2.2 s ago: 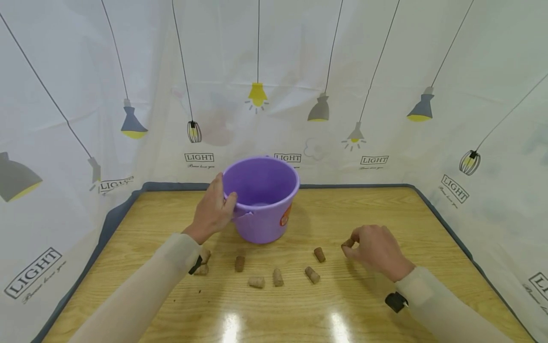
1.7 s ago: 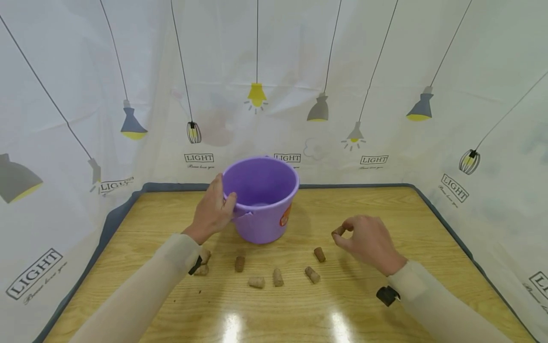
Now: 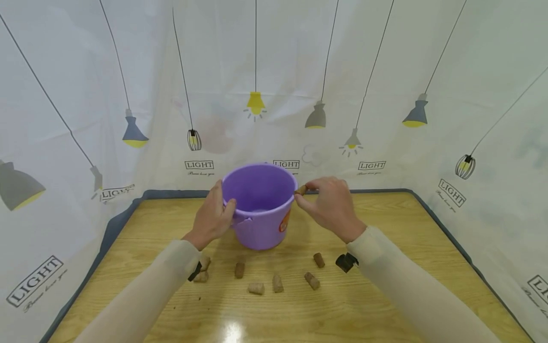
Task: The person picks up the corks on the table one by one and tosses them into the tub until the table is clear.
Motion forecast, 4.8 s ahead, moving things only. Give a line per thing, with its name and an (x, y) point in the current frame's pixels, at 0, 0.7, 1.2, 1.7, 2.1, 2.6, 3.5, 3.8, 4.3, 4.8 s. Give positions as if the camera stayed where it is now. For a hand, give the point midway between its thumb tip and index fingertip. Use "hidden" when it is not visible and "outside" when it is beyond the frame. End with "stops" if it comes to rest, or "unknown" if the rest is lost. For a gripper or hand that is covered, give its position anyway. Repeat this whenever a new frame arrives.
brown cork: (301, 190) (286, 186) (277, 190) (274, 193) hidden hidden hidden hidden hidden hidden
right hand: (297, 194) (282, 191) (275, 195) (272, 198) (273, 191) (278, 191) (289, 196) (293, 198) (302, 204) (304, 212)

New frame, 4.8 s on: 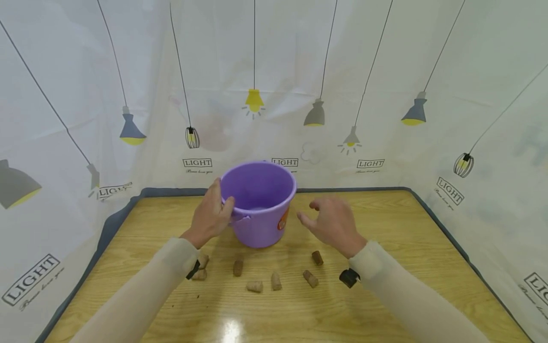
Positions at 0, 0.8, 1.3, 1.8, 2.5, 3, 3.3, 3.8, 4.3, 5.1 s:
dark brown cork: (317, 257) (317, 257) (317, 257) (317, 257) (317, 257) (314, 255) (314, 255) (314, 255) (314, 251) (312, 236)
right hand: (303, 211) (307, 221) (311, 226) (313, 235) (317, 248) (322, 252) (323, 253) (323, 253) (321, 252) (313, 239)

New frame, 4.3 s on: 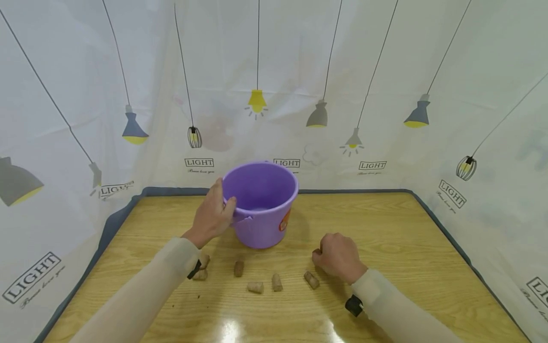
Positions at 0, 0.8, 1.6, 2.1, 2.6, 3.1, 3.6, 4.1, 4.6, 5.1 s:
dark brown cork: (317, 252) (315, 236) (310, 221) (309, 213) (305, 204) (299, 193) (294, 187) (288, 184) (278, 186) (278, 190)
right hand: (323, 253) (315, 240) (310, 224) (306, 216) (303, 207) (297, 195) (293, 189) (285, 188) (280, 192) (276, 192)

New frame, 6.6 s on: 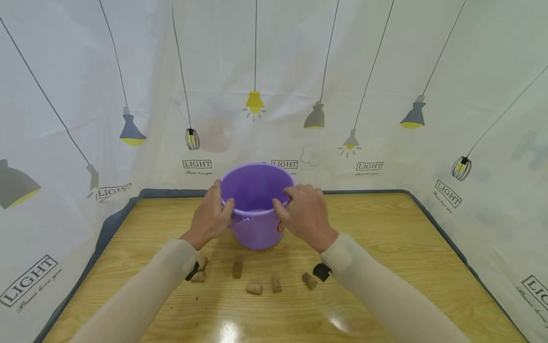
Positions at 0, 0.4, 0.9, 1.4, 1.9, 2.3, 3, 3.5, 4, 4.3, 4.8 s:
right hand: (280, 195) (283, 200) (288, 209) (294, 218) (298, 226) (300, 233) (304, 248) (308, 264) (311, 271) stops

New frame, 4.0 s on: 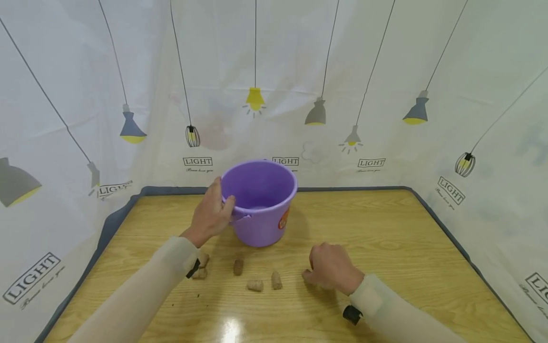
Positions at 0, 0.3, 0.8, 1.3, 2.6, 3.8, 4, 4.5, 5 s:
two-tone brown cork: (308, 276) (308, 274) (307, 274) (307, 265) (300, 238) (293, 206) (291, 200) (288, 189) (284, 181)
right hand: (312, 269) (313, 270) (313, 270) (312, 262) (300, 239) (292, 208) (291, 203) (288, 194) (285, 185)

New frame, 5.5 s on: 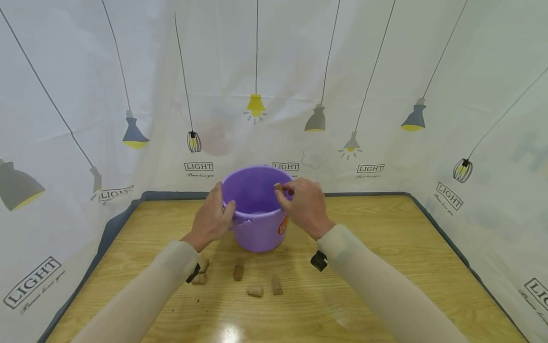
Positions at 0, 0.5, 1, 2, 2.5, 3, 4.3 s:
right hand: (279, 190) (276, 193) (276, 193) (280, 198) (282, 206) (281, 216) (281, 231)

